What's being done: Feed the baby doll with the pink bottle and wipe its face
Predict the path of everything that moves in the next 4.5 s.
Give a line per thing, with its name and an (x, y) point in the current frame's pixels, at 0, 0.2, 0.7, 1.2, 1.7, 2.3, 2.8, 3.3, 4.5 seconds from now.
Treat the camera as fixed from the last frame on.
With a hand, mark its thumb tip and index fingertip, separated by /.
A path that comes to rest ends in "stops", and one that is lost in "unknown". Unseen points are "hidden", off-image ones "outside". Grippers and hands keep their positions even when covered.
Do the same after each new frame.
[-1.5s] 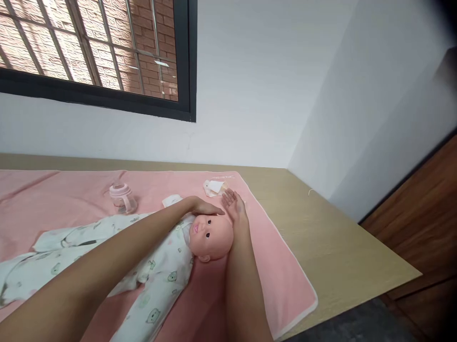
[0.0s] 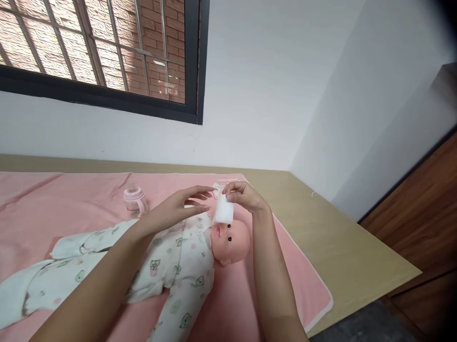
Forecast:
white wipe: (224, 210) (214, 226) (206, 222) (201, 204) (203, 237) (209, 234) (208, 232) (210, 227) (215, 227)
left hand: (210, 206)/(214, 192) (207, 221)/(213, 212) (206, 221)/(206, 220) (204, 200)/(202, 200) (207, 232)/(203, 234) (209, 235)/(208, 240) (207, 232)/(208, 236) (209, 225)/(213, 228) (212, 225)/(219, 235)
right hand: (226, 199)/(227, 196) (217, 214)/(215, 206) (210, 210)/(207, 200) (203, 197)/(203, 183) (231, 198)/(233, 194) (234, 201)/(234, 200) stops

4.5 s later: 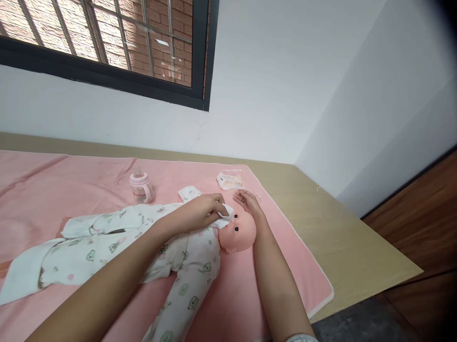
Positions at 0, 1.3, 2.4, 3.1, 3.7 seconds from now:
white wipe: (224, 216) (221, 214) (219, 197) (188, 193) (226, 179)
left hand: (219, 214)/(226, 224) (214, 216)/(219, 225) (213, 201)/(220, 206) (200, 189)/(206, 189) (135, 162)/(136, 163)
right hand: (240, 192)/(239, 191) (239, 192)/(240, 191) (237, 190)/(236, 189) (216, 190)/(210, 193) (243, 177)/(237, 175)

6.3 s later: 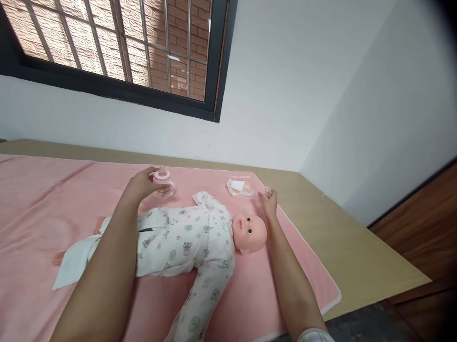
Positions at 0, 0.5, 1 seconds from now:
pink baby bottle: (162, 182) (210, 185) (219, 187)
clear bottle cap: (267, 193) (242, 175) (230, 180)
left hand: (169, 184)/(161, 172) (214, 195)/(211, 171) (223, 199)/(220, 172)
right hand: (260, 192)/(270, 188) (235, 184)/(246, 162) (219, 194)/(231, 167)

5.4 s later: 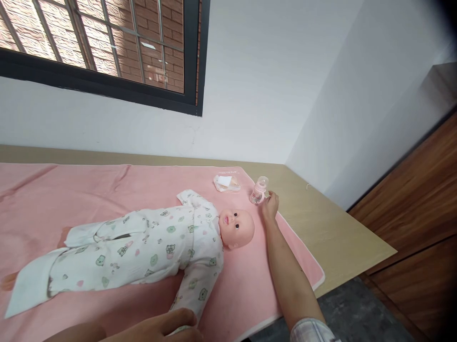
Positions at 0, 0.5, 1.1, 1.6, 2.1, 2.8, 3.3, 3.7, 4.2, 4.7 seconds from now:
pink baby bottle: (259, 192) (259, 189) (256, 181) (220, 186) (211, 192) (166, 180) (150, 189) (152, 192) (149, 193) (149, 194)
clear bottle cap: (263, 181) (262, 181) (264, 172) (229, 171) (223, 177) (255, 183) (250, 199) stops
right hand: (269, 197)/(269, 192) (256, 190)/(266, 177) (254, 181)/(275, 168) (213, 191)/(240, 160) (216, 187)/(225, 169) (249, 185)/(255, 181) (249, 200)/(254, 196) stops

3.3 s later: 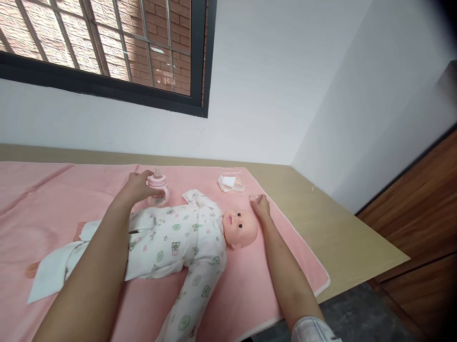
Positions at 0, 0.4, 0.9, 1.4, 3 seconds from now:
baby doll in white pajamas: (172, 238) (172, 238) (172, 238) (172, 238) (187, 244)
left hand: (162, 192)/(154, 177) (164, 194)/(156, 184) (164, 196)/(151, 187) (166, 186)/(146, 166) (254, 200)/(250, 211)

